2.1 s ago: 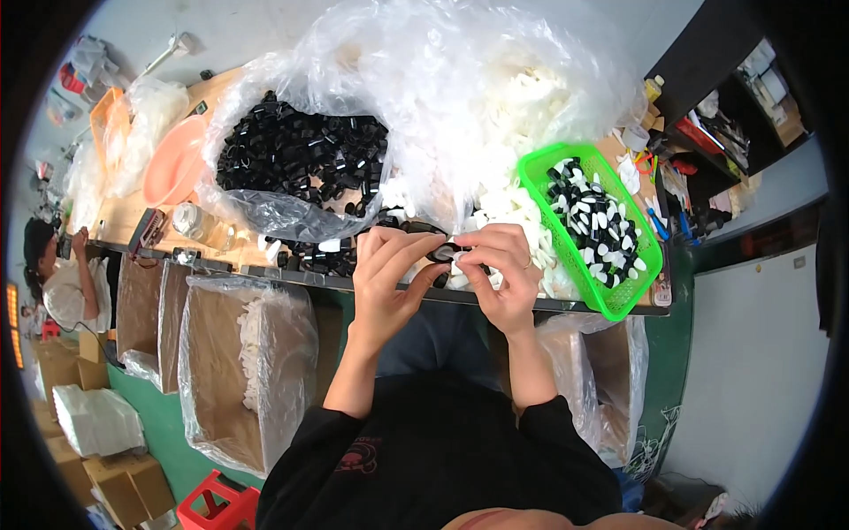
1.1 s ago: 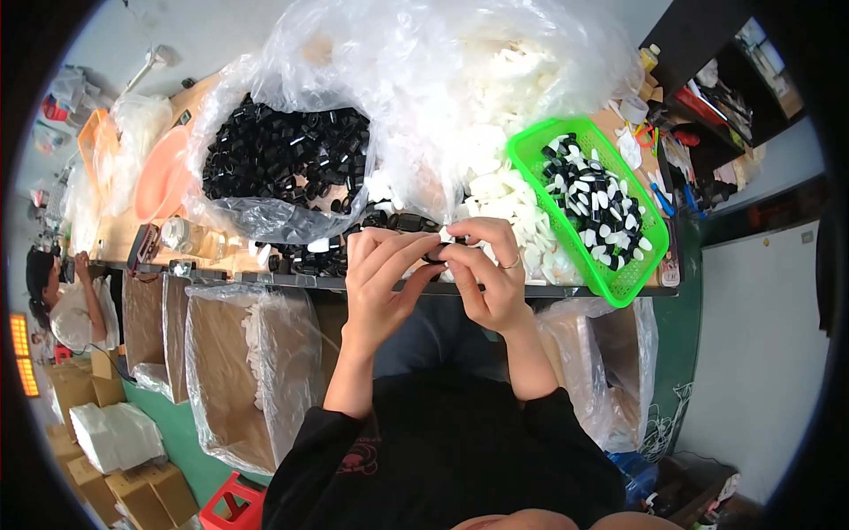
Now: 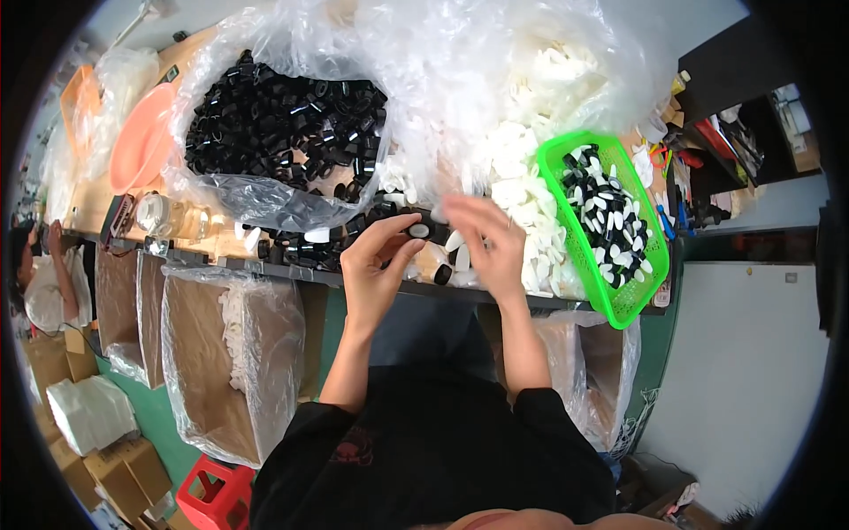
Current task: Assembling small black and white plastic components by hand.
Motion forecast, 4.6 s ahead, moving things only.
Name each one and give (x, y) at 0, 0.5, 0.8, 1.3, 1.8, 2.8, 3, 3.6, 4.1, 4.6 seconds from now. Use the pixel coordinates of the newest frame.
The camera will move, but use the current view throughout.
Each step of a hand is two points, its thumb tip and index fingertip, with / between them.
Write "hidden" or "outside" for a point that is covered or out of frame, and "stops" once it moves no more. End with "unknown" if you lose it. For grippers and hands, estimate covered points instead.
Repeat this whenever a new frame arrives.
black oval plastic shell: (419, 231) (430, 245) (425, 250) (619, 212) hidden hidden hidden hidden hidden hidden
black oval plastic shell: hidden hidden hidden hidden hidden (387, 234) (396, 236) (409, 229) (416, 230) (450, 248)
left hand: (417, 245)/(416, 217) (422, 253)/(425, 232) (418, 252)/(423, 243) (352, 193)/(346, 185) (347, 234)/(345, 225) (391, 245)/(395, 217) (395, 243)/(400, 215) (402, 236)/(405, 211) (406, 236)/(412, 215) (439, 253)/(450, 228)
right hand: (453, 217)/(449, 201) (436, 254)/(437, 230) (429, 254)/(431, 241) (617, 228)/(627, 214) (491, 216)/(484, 202) (492, 222)/(488, 216) (500, 224)/(494, 219) (477, 195)/(471, 191) (493, 214)/(491, 202) (458, 256)/(469, 255)

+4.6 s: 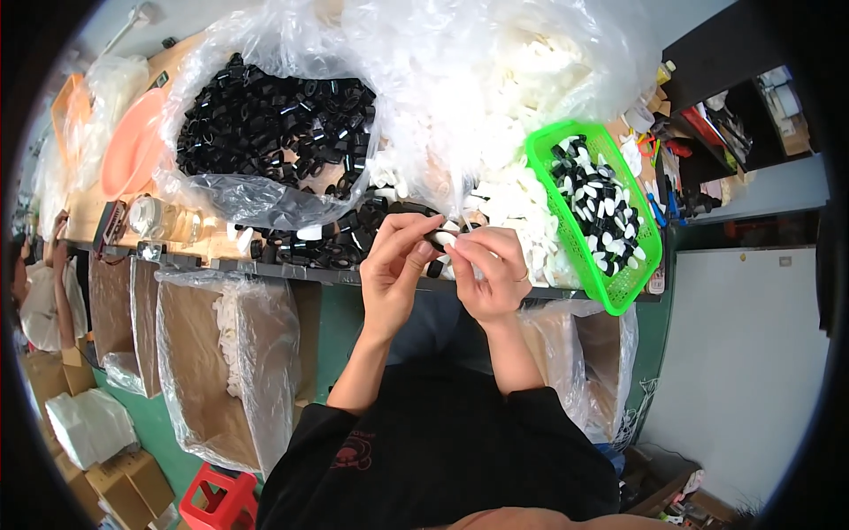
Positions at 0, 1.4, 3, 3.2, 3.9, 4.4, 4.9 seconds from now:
black oval plastic shell: (439, 238) (456, 251) (458, 230) (439, 247) (362, 244) (371, 238) (382, 239)
white plastic insert: (446, 238) (432, 261) (441, 248) (421, 247) (362, 244) (372, 242) (382, 239)
left hand: (429, 243)/(438, 218) (438, 267)/(436, 256) (418, 248)/(435, 249) (430, 254)/(436, 238) (347, 241)/(362, 223) (362, 239)/(365, 219) (381, 251)/(377, 227)
right hand: (447, 245)/(459, 242) (456, 268)/(461, 249) (463, 243)/(468, 232) (436, 260)/(451, 238) (457, 183)/(449, 174) (414, 254)/(412, 248) (429, 250)/(429, 241)

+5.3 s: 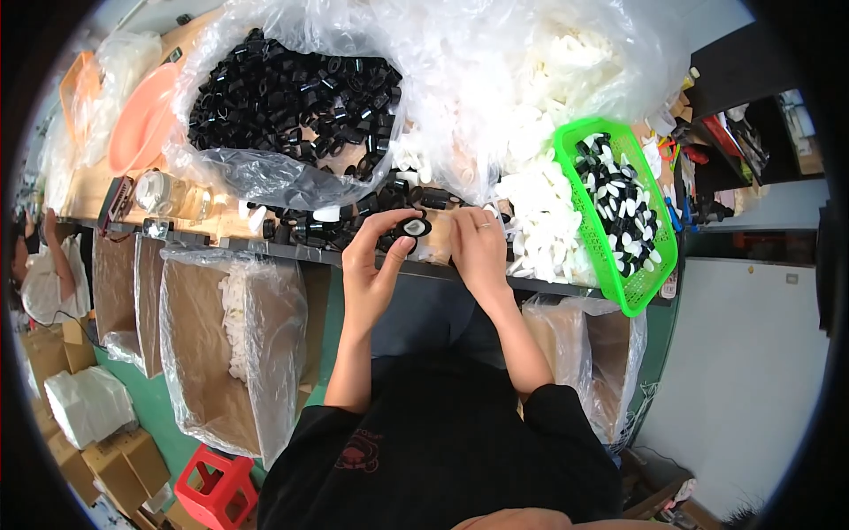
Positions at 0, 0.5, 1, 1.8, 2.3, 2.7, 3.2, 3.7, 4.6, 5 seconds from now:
black oval plastic shell: (415, 227) (446, 236) (457, 245) (459, 249) (445, 244) (423, 232) (441, 228) (455, 236) hidden hidden
white plastic insert: (415, 227) (446, 236) (457, 244) (459, 248) (445, 244) (423, 233) (441, 228) hidden hidden hidden
left hand: (410, 239)/(409, 215) (440, 247)/(439, 222) (448, 254)/(450, 226) (453, 259)/(454, 231) (445, 257)/(442, 234) (419, 247)/(415, 223) (434, 241)/(433, 215) (443, 243)/(447, 222) (330, 153)/(323, 136) (327, 161)/(327, 147)
right hand: (458, 229)/(457, 222) (470, 253)/(488, 244) (465, 254)/(480, 250) (474, 258)/(470, 249) (477, 246)/(469, 232) (481, 177)/(471, 166) (461, 237)/(461, 223) (462, 244)/(463, 228) (595, 221)/(605, 202) (523, 201)/(521, 186)

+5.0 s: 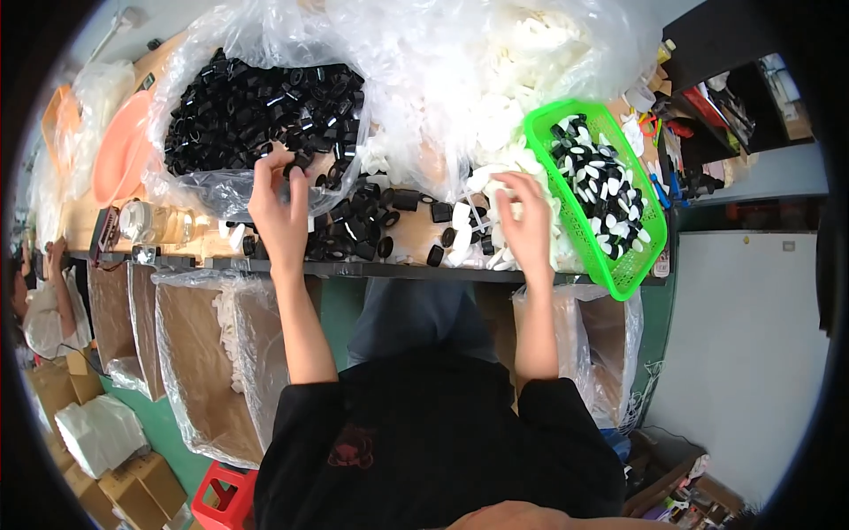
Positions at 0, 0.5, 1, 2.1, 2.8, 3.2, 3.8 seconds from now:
black oval plastic shell: (292, 171) (325, 345) (372, 285) (436, 231) stops
left hand: (298, 170)/(297, 156) (353, 386)/(318, 316) (391, 292)/(367, 263) (430, 242)/(435, 207) stops
right hand: (502, 194)/(499, 178) (426, 153)/(419, 142) (438, 178)/(428, 169) (452, 236)/(463, 230) (452, 240)/(461, 229) (456, 236)/(463, 223) (439, 249)/(455, 220)

